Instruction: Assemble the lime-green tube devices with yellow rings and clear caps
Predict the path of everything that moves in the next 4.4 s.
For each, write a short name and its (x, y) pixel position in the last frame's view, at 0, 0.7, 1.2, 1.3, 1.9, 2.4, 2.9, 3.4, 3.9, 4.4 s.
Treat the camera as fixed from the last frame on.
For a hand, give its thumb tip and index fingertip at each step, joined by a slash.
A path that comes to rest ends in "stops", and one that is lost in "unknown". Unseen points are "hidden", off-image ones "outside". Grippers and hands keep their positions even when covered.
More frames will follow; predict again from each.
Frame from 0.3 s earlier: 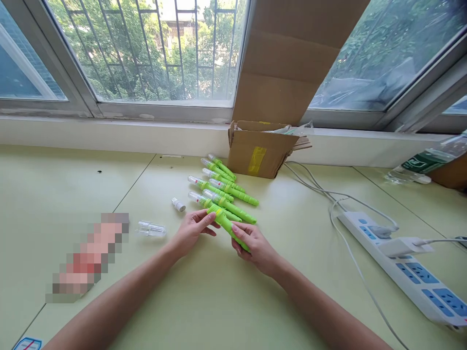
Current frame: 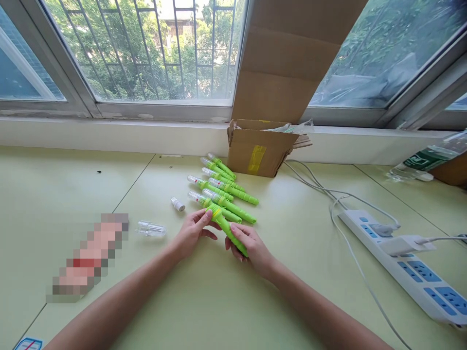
small white cylindrical insert: (177, 204) (177, 204) (177, 204) (177, 204) (177, 204) (191, 213) (203, 220) (203, 207) (198, 206) (204, 210)
left hand: (212, 212)/(222, 213) (213, 211)/(222, 214) (213, 211)/(222, 213) (215, 213)/(222, 215) (202, 211)/(206, 211) (194, 219)/(203, 209) (206, 223)/(206, 209) (205, 214)/(201, 199) (202, 211)/(190, 193) (201, 209)/(197, 198)
right hand: (231, 227)/(225, 235) (233, 221)/(229, 237) (225, 231)/(224, 229) (224, 233)/(223, 231) (225, 241)/(224, 232) (226, 242)/(222, 232) (228, 238)/(226, 230) (228, 236)/(227, 227) (229, 236)/(227, 224) (232, 234)/(229, 220)

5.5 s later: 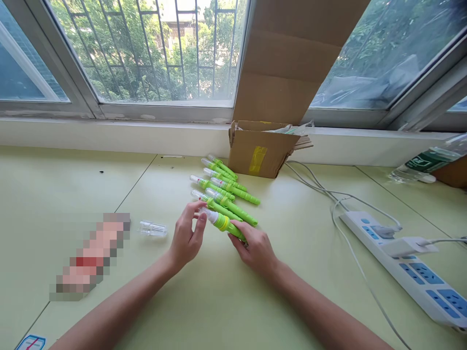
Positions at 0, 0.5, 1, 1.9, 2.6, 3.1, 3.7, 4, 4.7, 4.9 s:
small white cylindrical insert: (209, 215) (207, 214) (208, 213) (206, 215) (203, 224) (202, 222) stops
clear plastic cap: (153, 230) (169, 221) (185, 212) (203, 214) (200, 223) stops
left hand: (204, 216)/(208, 206) (162, 236)/(179, 225) (189, 216)/(189, 198) (211, 218)/(205, 209) (207, 217)/(205, 220) (207, 216)/(205, 218) (206, 214)/(205, 218) stops
right hand: (233, 237)/(230, 224) (233, 238)/(230, 225) (233, 237)/(231, 224) (233, 238)/(232, 223) (243, 236)/(235, 227) (238, 239)/(238, 222) (245, 227)/(246, 210) (245, 224)/(243, 213) (240, 228)/(241, 214) (241, 228)/(240, 220)

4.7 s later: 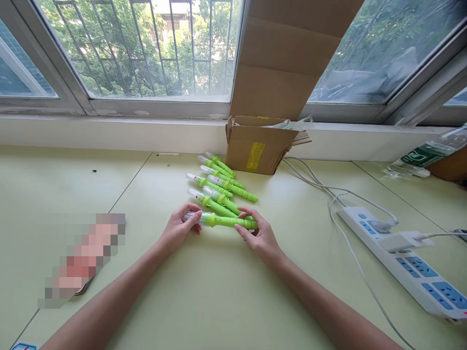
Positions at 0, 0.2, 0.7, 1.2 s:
lime-green tube with yellow ring: (233, 222) (234, 223) (233, 221) (226, 230)
left hand: (202, 214)/(201, 215) (200, 213)/(200, 216) (201, 212)/(201, 215) (193, 209)/(192, 219)
right hand: (238, 226)/(238, 212) (239, 226)/(238, 218) (238, 228)/(237, 220) (234, 237)/(232, 234)

